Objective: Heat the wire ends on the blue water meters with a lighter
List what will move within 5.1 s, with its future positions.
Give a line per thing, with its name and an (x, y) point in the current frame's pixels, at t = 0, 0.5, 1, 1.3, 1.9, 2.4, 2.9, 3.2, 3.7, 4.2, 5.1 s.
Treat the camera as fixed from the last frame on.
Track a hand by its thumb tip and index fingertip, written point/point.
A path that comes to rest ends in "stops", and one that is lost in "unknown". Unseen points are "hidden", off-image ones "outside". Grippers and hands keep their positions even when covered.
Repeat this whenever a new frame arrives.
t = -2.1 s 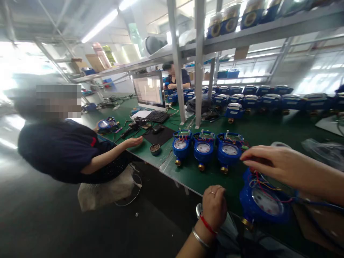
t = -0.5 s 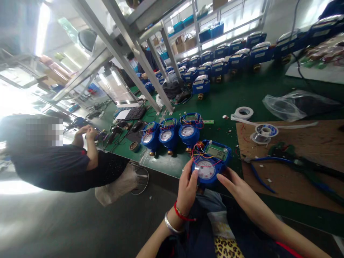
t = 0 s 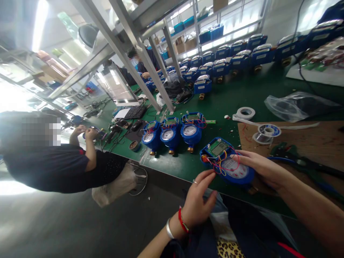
blue water meter with wires: (228, 163) (214, 163) (211, 162) (210, 158) (215, 158) (216, 156) (213, 156) (214, 155) (211, 157) (211, 156) (214, 154)
green lighter: (210, 122) (210, 122) (210, 122) (208, 124) (242, 179) (233, 175) (229, 167) (233, 161) (231, 152) (229, 150) (250, 155)
left hand: (214, 192)/(214, 174) (206, 183)/(191, 157) (206, 181)/(193, 161) (214, 179)/(195, 162) (209, 175)/(215, 171) (210, 168)/(215, 168) (204, 168)/(213, 164) (209, 174)/(214, 175) (206, 172)/(207, 175) (207, 177)/(214, 178) (212, 180)/(220, 179)
right hand: (230, 157)/(224, 153) (212, 154)/(206, 160) unknown

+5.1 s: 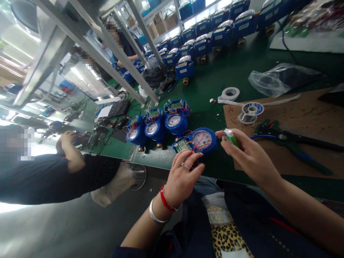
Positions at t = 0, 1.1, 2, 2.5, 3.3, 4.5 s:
green lighter: (231, 139) (216, 170) (215, 169) (215, 168) (214, 169) (214, 166)
right hand: (222, 144)/(217, 138) (209, 159)/(216, 179) (209, 158)/(214, 175) (209, 159)/(214, 175) (208, 161)/(214, 177) (208, 157)/(214, 173)

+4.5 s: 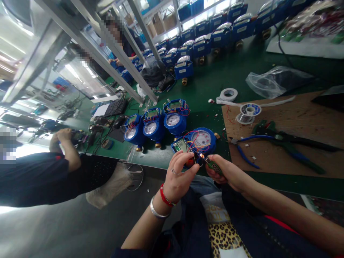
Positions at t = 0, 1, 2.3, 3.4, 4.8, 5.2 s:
green lighter: (213, 166) (215, 170) (214, 165) (214, 167) (209, 160) (210, 161)
left hand: (195, 168)/(199, 168) (195, 168)/(199, 169) (194, 167)/(201, 167) (196, 166)/(201, 166) (197, 164)/(200, 162) (198, 165)/(198, 160)
right hand: (207, 156)/(213, 172) (207, 160)/(214, 177) (207, 153)/(212, 172) (208, 157)/(213, 174) (202, 160)/(198, 159) (206, 160)/(200, 153)

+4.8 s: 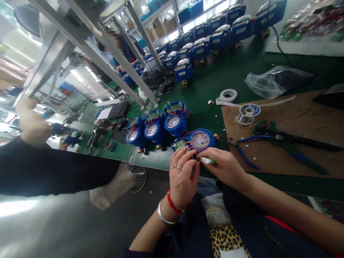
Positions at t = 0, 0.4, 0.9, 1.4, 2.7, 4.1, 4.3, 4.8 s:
blue water meter with wires: (196, 142) (196, 142) (196, 143) (196, 143) (196, 144) (207, 157) (216, 155) (209, 136)
green lighter: (208, 161) (210, 162) (218, 156) (214, 153) (233, 160) (235, 160) (241, 162) (223, 154)
left hand: (196, 165)/(199, 163) (197, 166)/(197, 161) (198, 168)/(198, 165) (198, 167)/(200, 165) (200, 155)/(201, 156) (179, 162)/(182, 149) (187, 140)/(191, 134) (175, 143)/(173, 136)
right hand: (201, 161)/(197, 160) (206, 161)/(199, 154) (203, 156)/(206, 164) (201, 154)/(207, 161) (217, 159)/(217, 164) (220, 164)/(227, 151) (222, 166)/(228, 170) (208, 147)/(211, 150)

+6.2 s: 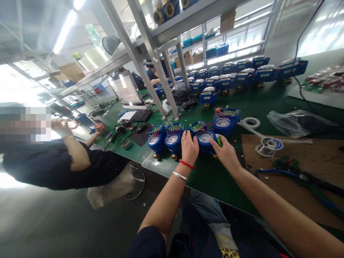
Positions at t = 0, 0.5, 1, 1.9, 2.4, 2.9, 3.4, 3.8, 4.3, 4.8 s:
blue water meter with wires: (205, 138) (209, 147) stops
green lighter: (219, 140) (227, 141) (228, 140) (229, 140) (227, 169) (210, 168) stops
left hand: (195, 137)/(190, 130) (205, 170)/(199, 156) (213, 150)/(213, 150) (199, 151)/(204, 148) (198, 153)/(200, 154) (196, 156)/(199, 156) stops
right hand: (211, 139)/(216, 135) (223, 140)/(221, 141) (224, 138)/(222, 141) (226, 138)/(224, 139) (228, 158)/(217, 155) (210, 155)/(208, 174) (206, 157)/(208, 170) stops

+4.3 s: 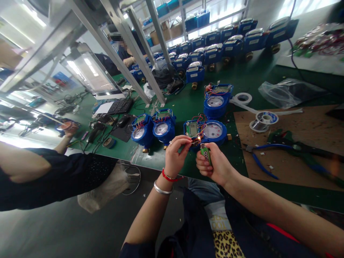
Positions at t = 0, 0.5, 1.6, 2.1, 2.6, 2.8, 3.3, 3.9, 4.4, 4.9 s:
green lighter: (206, 156) (206, 156) (204, 157) (206, 157) (205, 155) (208, 154) (207, 155) (206, 157) (241, 142) (262, 144)
right hand: (202, 147)/(205, 159) (202, 146)/(205, 159) (200, 147)/(203, 160) (201, 147)/(203, 161) (202, 146)/(205, 159) (203, 145)/(206, 158) (203, 145)/(206, 158) (201, 146)/(204, 161) (232, 145)/(237, 147) (218, 144)/(216, 137)

